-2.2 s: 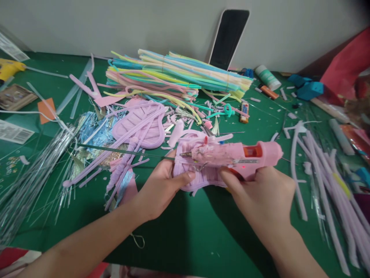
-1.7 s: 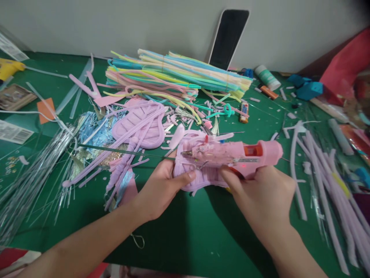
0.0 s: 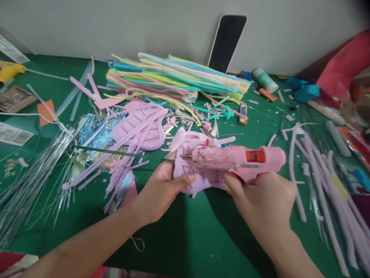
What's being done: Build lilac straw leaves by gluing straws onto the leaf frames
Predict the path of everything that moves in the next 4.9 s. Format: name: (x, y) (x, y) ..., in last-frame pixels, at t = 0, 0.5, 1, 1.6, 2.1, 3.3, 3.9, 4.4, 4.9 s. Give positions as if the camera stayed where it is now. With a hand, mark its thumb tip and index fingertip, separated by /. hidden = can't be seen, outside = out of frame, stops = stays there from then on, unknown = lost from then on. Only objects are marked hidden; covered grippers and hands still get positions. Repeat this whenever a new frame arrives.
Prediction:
pink hot glue gun: (236, 160) (237, 159) (247, 155) (263, 149) (241, 169) (168, 180) (163, 178) (174, 176) (179, 170)
lilac straw leaf on a wire stem: (199, 170) (200, 170) (200, 170) (193, 160) (189, 164) stops
long translucent glue stick: (79, 95) (79, 95) (79, 95) (79, 95) (79, 95) (74, 101) (94, 10) (314, 175) (306, 170)
left hand: (203, 173)/(202, 159) (205, 172)/(206, 159) (204, 173)/(203, 159) (180, 159)/(178, 147) (216, 227)/(199, 176) (171, 215)/(158, 224) (170, 217)/(169, 221) (189, 235)/(206, 205) (200, 223)/(207, 221)

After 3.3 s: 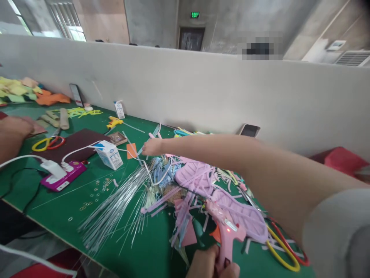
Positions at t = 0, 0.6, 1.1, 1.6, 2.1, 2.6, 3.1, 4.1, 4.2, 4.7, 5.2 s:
pink hot glue gun: (225, 225) (225, 222) (246, 220) (250, 215) (261, 215) (261, 219) (262, 229) (301, 219) (289, 219) (310, 227) (295, 230)
lilac straw leaf on a wire stem: (243, 218) (243, 218) (243, 218) (243, 218) (243, 218) (243, 218) (243, 218) (243, 218) (243, 218) (250, 228) (243, 208)
long translucent glue stick: (148, 144) (193, 116) (358, 246) (352, 241) outside outside outside outside outside outside outside
left hand: (233, 266)/(221, 272) (242, 260)/(233, 271) (277, 267)/(273, 255) (283, 259)/(280, 270) (290, 259)/outside (300, 272)/outside outside (217, 205)/(207, 193) (212, 203)/(203, 193) (227, 223)/(220, 227) (236, 218)/(227, 215)
right hand: (150, 163)/(145, 158) (255, 48)/(221, 67) outside (308, 253)/(293, 266) (359, 251)/(325, 240) (368, 258)/(341, 253) (357, 256)/(327, 253) (286, 227)/(312, 257) (276, 224)/(291, 245) (288, 230)/(318, 260) (277, 232)/(289, 252)

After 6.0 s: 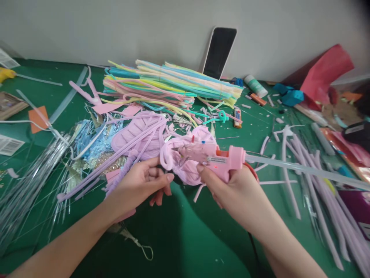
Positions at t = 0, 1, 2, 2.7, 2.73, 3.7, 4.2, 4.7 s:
pink hot glue gun: (214, 158) (240, 162) (216, 161) (206, 154) (207, 154) (200, 169) (203, 166) (202, 163)
lilac straw leaf on a wire stem: (186, 157) (194, 157) (189, 157) (183, 159) (183, 159) (186, 151) stops
long translucent glue stick: (306, 171) outside (329, 188) (285, 167) (283, 166) (287, 197) (285, 192) (283, 190)
left hand: (176, 174)/(173, 174) (188, 165)/(194, 158) (155, 185)/(149, 182) (157, 182)/(159, 191) (157, 182)/(159, 191) (182, 186)/(186, 180) (176, 179)/(178, 175) (178, 181)/(181, 177)
right hand: (200, 170)/(208, 183) (212, 171)/(226, 195) (216, 154)/(208, 182) (203, 146)/(200, 173) (204, 146)/(200, 174) (211, 163)/(200, 207) (214, 159)/(197, 194) (209, 157)/(200, 194)

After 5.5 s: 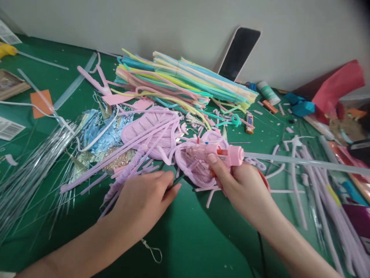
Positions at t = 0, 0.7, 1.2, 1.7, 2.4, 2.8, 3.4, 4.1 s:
pink hot glue gun: (214, 154) (211, 153) (211, 154) (211, 157) (214, 162) (217, 165) (224, 167) (223, 165)
long translucent glue stick: (306, 163) (306, 164) (305, 165) (305, 167) (308, 171) (310, 172) (315, 178) (311, 168)
right hand: (208, 157)/(229, 187) (204, 155)/(226, 185) (204, 157)/(226, 184) (203, 160)/(225, 190) (208, 165)/(228, 196) (209, 168)/(230, 195) (214, 170)/(230, 199) (214, 166)/(223, 193)

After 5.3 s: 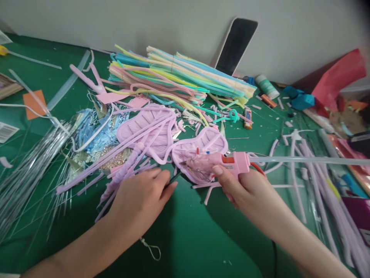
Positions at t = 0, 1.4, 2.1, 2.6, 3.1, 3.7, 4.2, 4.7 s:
pink hot glue gun: (221, 164) (238, 168) (233, 169) (217, 156) (206, 152) (207, 151) (208, 152) (214, 162)
long translucent glue stick: (309, 160) (298, 234) (286, 224) (315, 174) (300, 172) (299, 172) (300, 173) (302, 157)
left hand: (170, 181)/(160, 193) (289, 255)/(295, 252) (290, 242)/(304, 236) (166, 189)/(158, 188) (165, 186)/(164, 190) stops
right hand: (211, 167)/(233, 197) (215, 171)/(223, 171) (217, 172)/(223, 174) (206, 164)/(217, 185) (196, 161)/(220, 183) (197, 159)/(217, 180) (197, 159)/(215, 178) (204, 169)/(231, 190)

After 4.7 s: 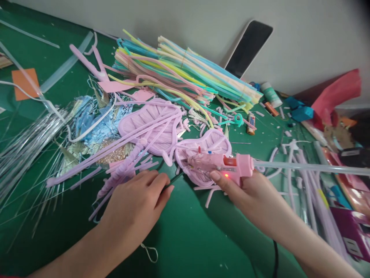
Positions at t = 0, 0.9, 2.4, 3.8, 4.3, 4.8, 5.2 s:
pink hot glue gun: (223, 164) hidden (269, 152) stops
lilac straw leaf on a wire stem: (201, 158) (205, 157) (228, 170) (233, 145) (232, 151) (236, 156) (236, 157)
long translucent glue stick: (312, 168) hidden (249, 257) stops
left hand: (167, 186)/(165, 189) (170, 187)/(168, 191) (221, 158)/(216, 159) (226, 161)/(227, 142) (234, 166)/(231, 141) (233, 175)/(230, 150) (231, 172)/(231, 149)

